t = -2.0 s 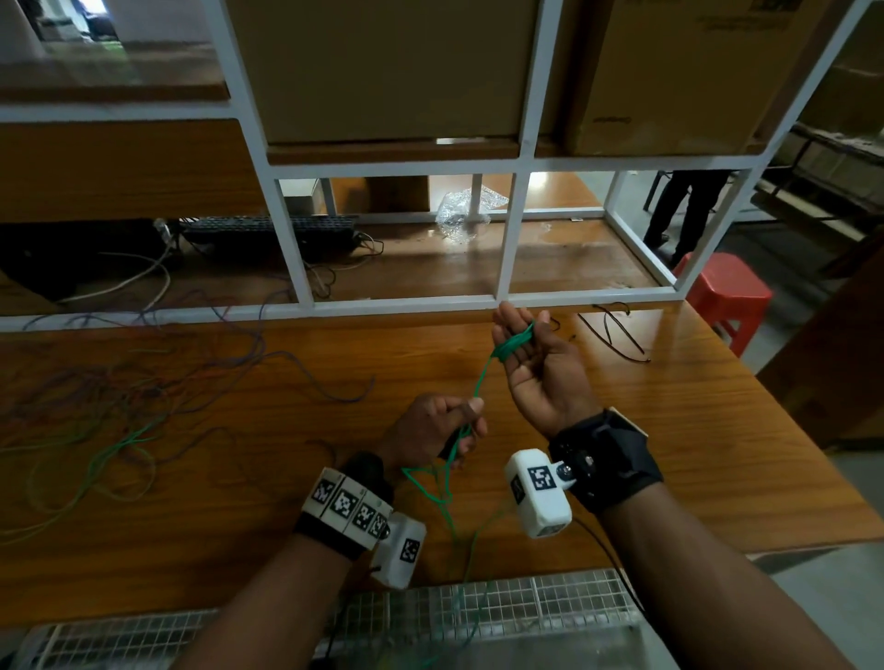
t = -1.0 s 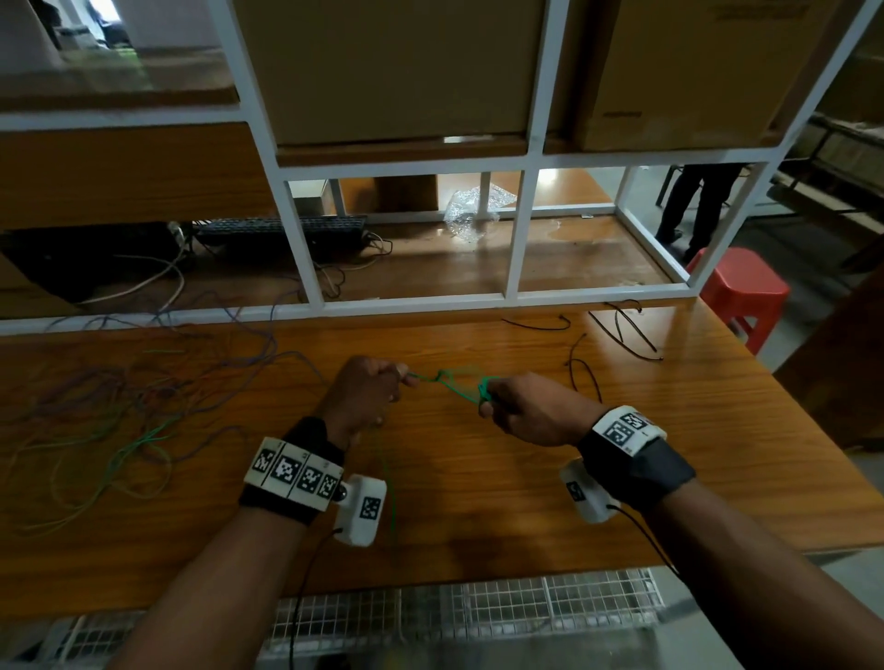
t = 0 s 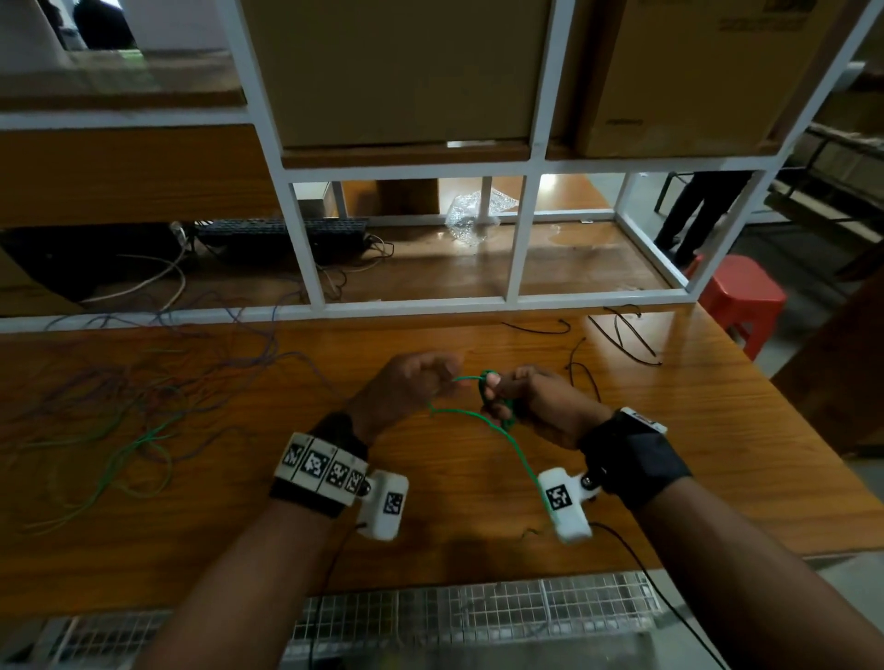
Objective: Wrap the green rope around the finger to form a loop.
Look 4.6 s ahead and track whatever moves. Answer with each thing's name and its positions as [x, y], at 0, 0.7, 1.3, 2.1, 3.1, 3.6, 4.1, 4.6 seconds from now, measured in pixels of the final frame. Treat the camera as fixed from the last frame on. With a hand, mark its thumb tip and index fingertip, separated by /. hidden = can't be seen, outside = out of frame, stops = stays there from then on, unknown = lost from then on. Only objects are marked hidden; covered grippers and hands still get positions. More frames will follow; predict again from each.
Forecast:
green rope: [495, 405] [489, 347] [498, 307] [482, 304] [456, 403] [486, 300] [452, 398] [487, 295]
left hand: [457, 372]/[461, 363] [447, 334]/[455, 342] [466, 384]/[469, 392] [435, 319]/[453, 334] [425, 326]/[426, 327] [454, 382]/[468, 391] [403, 345]/[400, 360] [446, 377]/[463, 386]
right hand: [487, 379]/[487, 400] [507, 316]/[479, 321] [488, 321]/[475, 325] [496, 272]/[468, 281] [451, 386]/[439, 417] [513, 272]/[484, 264] [438, 413]/[448, 427] [514, 268]/[481, 257]

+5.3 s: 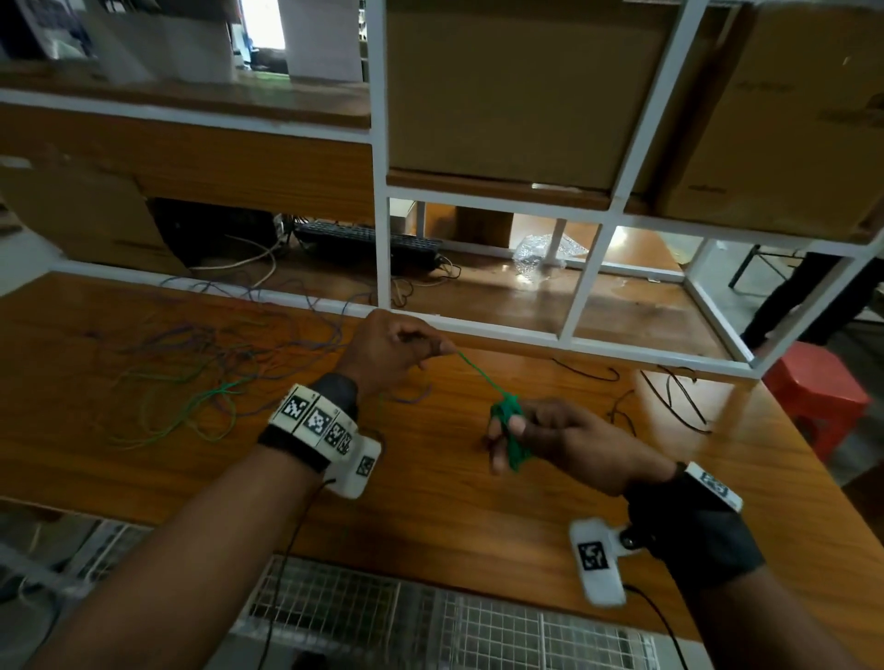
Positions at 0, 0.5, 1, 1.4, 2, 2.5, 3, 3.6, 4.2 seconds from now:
green rope: [511, 426] [575, 337] [507, 427] [540, 338] [505, 412] [554, 310] [508, 425] [574, 308] [495, 422]
left hand: [445, 341]/[447, 341] [485, 433]/[488, 448] [463, 341]/[455, 346] [498, 394]/[508, 402] [481, 357]/[478, 362] [511, 393]/[521, 401] [471, 364]/[465, 371] [516, 407]/[523, 422] [481, 361]/[483, 365]
right hand: [506, 422]/[492, 443] [545, 344]/[543, 335] [500, 431]/[486, 445] [570, 314]/[536, 304] [492, 412]/[492, 435] [583, 294]/[554, 277] [484, 407]/[492, 447] [554, 304]/[535, 324] [491, 401]/[471, 415]

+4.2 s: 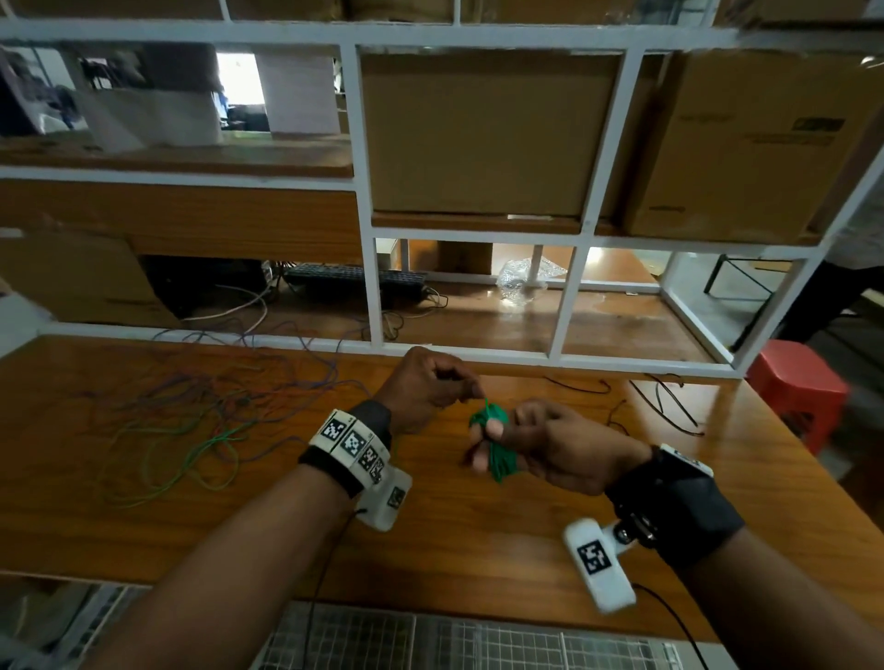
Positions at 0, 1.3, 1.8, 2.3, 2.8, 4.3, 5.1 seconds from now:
green rope: [497, 441] [538, 382] [531, 437] [539, 403] [532, 439] [520, 461] [545, 451]
left hand: [478, 384]/[480, 388] [518, 407]/[535, 419] [508, 426]/[508, 430] [522, 441]/[535, 439] [524, 460]/[514, 443] [508, 445]/[507, 431] [535, 430]/[542, 427]
right hand: [491, 421]/[474, 437] [559, 354]/[533, 348] [510, 454]/[521, 468] [551, 378]/[527, 376] [542, 384]/[508, 443] [543, 455]/[529, 427] [559, 441]/[558, 425]

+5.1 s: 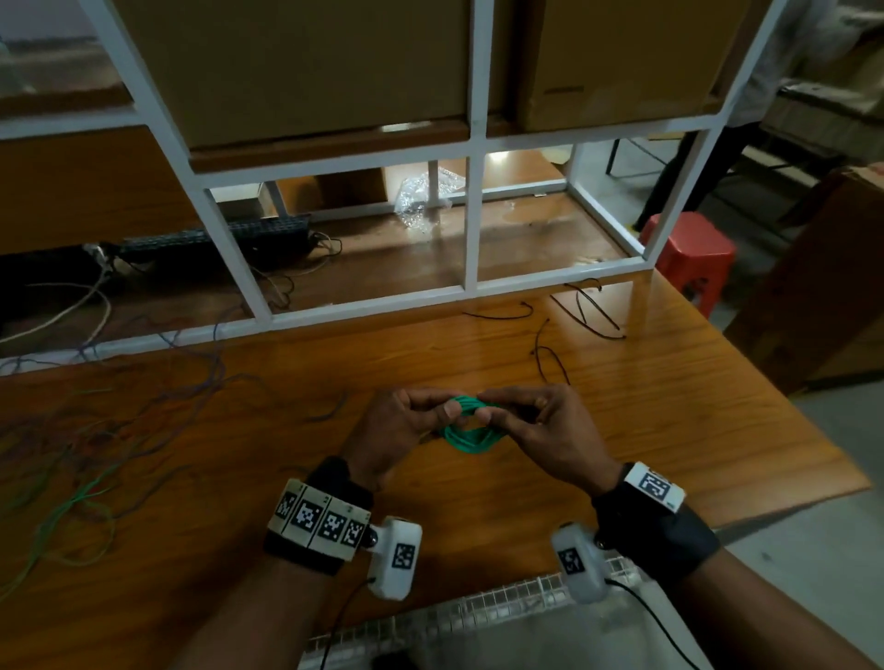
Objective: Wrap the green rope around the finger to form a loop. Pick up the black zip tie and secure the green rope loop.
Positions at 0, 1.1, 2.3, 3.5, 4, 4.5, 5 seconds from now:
green rope: [471, 426] [494, 360] [478, 330] [484, 325] [476, 336] stops
black zip tie: [557, 362] [560, 349] [483, 336] [499, 314] [497, 321] [492, 337] [483, 329]
left hand: [455, 404]/[463, 396] [476, 355]/[475, 345] [466, 332]/[459, 322] [478, 322]/[469, 307] [467, 331]/[461, 313] stops
right hand: [483, 413]/[481, 390] [566, 361]/[570, 359] [501, 344]/[509, 349] [507, 308]/[513, 268] [507, 308]/[512, 293] [498, 318]/[500, 303] [489, 324]/[489, 302]

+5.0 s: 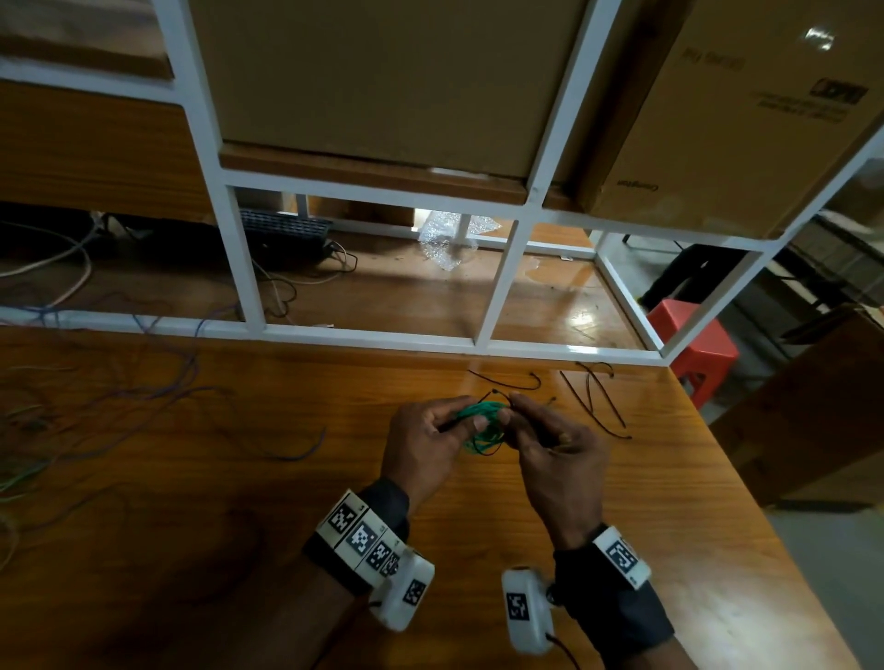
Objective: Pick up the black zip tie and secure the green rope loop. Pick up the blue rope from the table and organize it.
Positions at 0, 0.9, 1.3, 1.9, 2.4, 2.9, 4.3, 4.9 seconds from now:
green rope: [482, 426] [481, 427] [477, 431] [492, 438] [494, 459] [472, 482] [371, 384] [368, 383]
black zip tie: [497, 421] [496, 433] [491, 442] [507, 397] [512, 412] [499, 426] [350, 351] [345, 341]
blue rope: [138, 392] [138, 392] [138, 392] [138, 392] [138, 392] [138, 392] [138, 392] [84, 397]
left hand: [480, 418]/[474, 394] [480, 418]/[476, 396] [481, 427]/[478, 392] [489, 433]/[494, 401] [495, 446]/[502, 422] [475, 463]/[482, 441] [171, 450]/[178, 448] [27, 449]/[25, 444]
right hand: [507, 420]/[513, 396] [506, 422]/[503, 406] [497, 427]/[492, 417] [522, 377]/[523, 387] [556, 325]/[546, 336] [543, 372]/[533, 356] [365, 372]/[378, 379] [232, 435]/[232, 442]

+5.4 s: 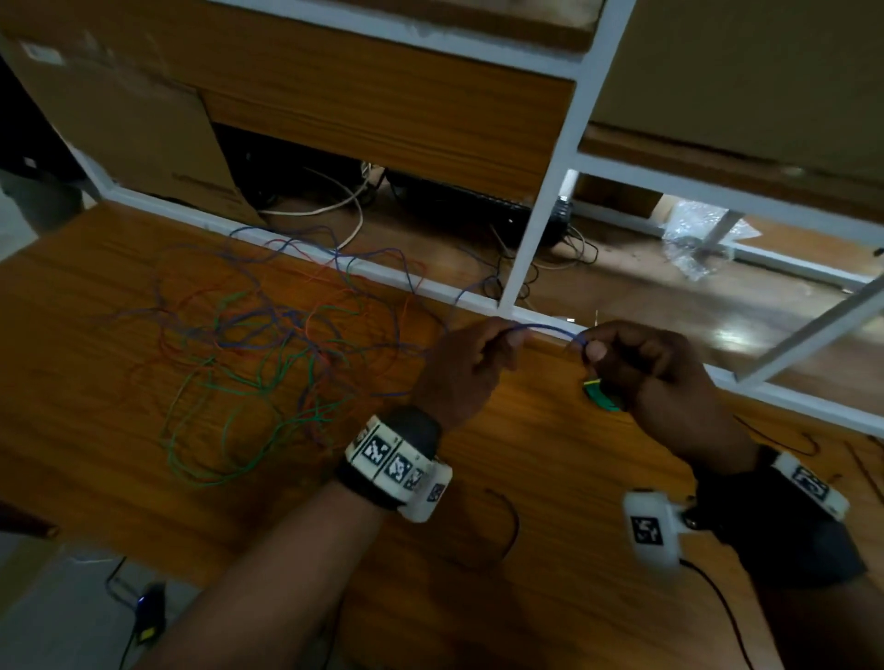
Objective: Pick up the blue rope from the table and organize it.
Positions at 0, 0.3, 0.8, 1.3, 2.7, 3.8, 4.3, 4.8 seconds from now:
blue rope: [401, 329] [592, 322] [682, 448] [690, 449] [504, 345] [485, 332] [480, 360] [446, 369]
left hand: [521, 336]/[528, 324] [520, 294]/[523, 292] [694, 426]/[687, 416] [592, 397]/[585, 397] [412, 342]/[416, 333] [404, 318]/[412, 314] [457, 338]/[442, 332] [408, 335]/[408, 324]
right hand: [589, 345]/[574, 358] [672, 419]/[660, 439] [749, 433]/[729, 438] [691, 481]/[707, 423] [711, 302]/[695, 319] [626, 316]/[610, 333] [509, 378]/[508, 374] [477, 426]/[466, 424]

